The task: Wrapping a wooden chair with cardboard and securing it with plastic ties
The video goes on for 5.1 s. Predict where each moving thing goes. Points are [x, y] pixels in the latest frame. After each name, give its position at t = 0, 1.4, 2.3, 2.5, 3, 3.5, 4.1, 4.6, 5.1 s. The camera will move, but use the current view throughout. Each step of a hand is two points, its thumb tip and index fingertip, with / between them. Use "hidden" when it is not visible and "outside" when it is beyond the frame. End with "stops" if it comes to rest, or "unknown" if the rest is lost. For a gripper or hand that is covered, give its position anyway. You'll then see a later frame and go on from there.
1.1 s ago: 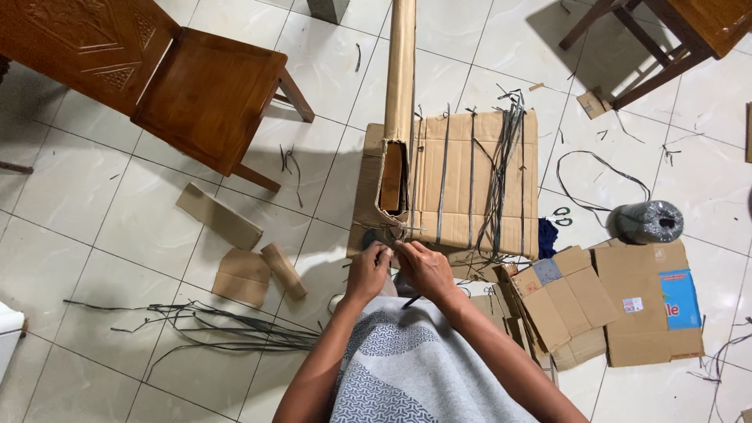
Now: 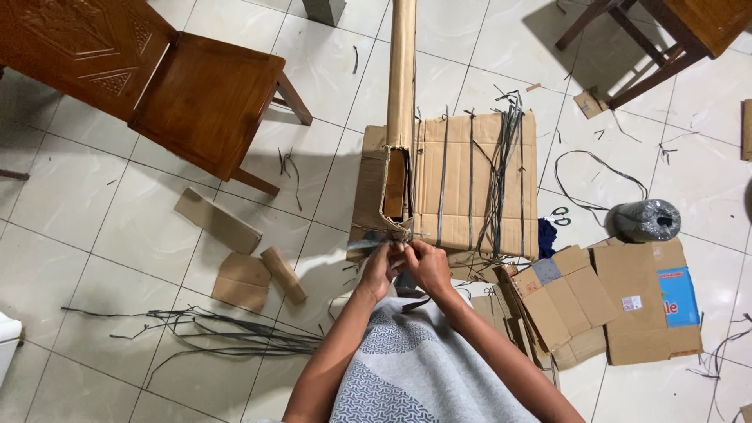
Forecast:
left hand: [395, 243]/[399, 248] [343, 210]/[353, 225] [341, 193]/[346, 201] [334, 196]/[340, 204] [363, 214]/[369, 227] [392, 234]/[387, 227] [400, 238]/[396, 237] [409, 251]/[407, 250] [404, 259]/[407, 257]
right hand: [403, 247]/[405, 256] [403, 248]/[403, 250] [422, 237]/[419, 234] [422, 238]/[420, 237] [422, 238]/[420, 237] [422, 242]/[421, 240] [414, 256]/[411, 253] [413, 271]/[411, 267] [402, 244]/[402, 239]

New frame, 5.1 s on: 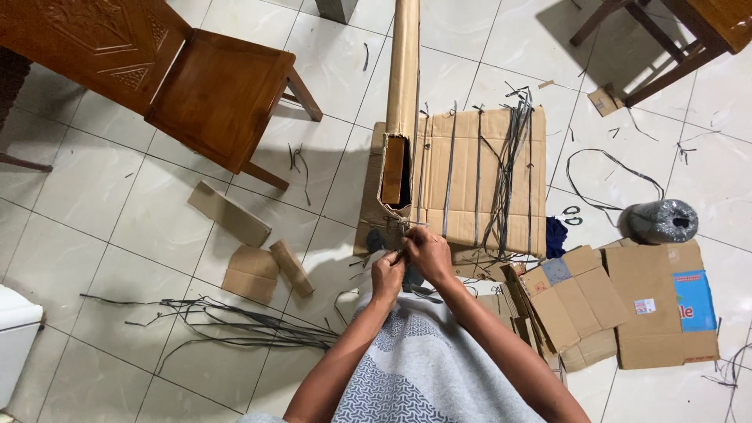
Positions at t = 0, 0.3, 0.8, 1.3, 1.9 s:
left hand: [407, 258]/[410, 256] [401, 259]/[398, 251] [392, 267]/[390, 257] [388, 252]/[389, 244] [392, 229]/[401, 237]

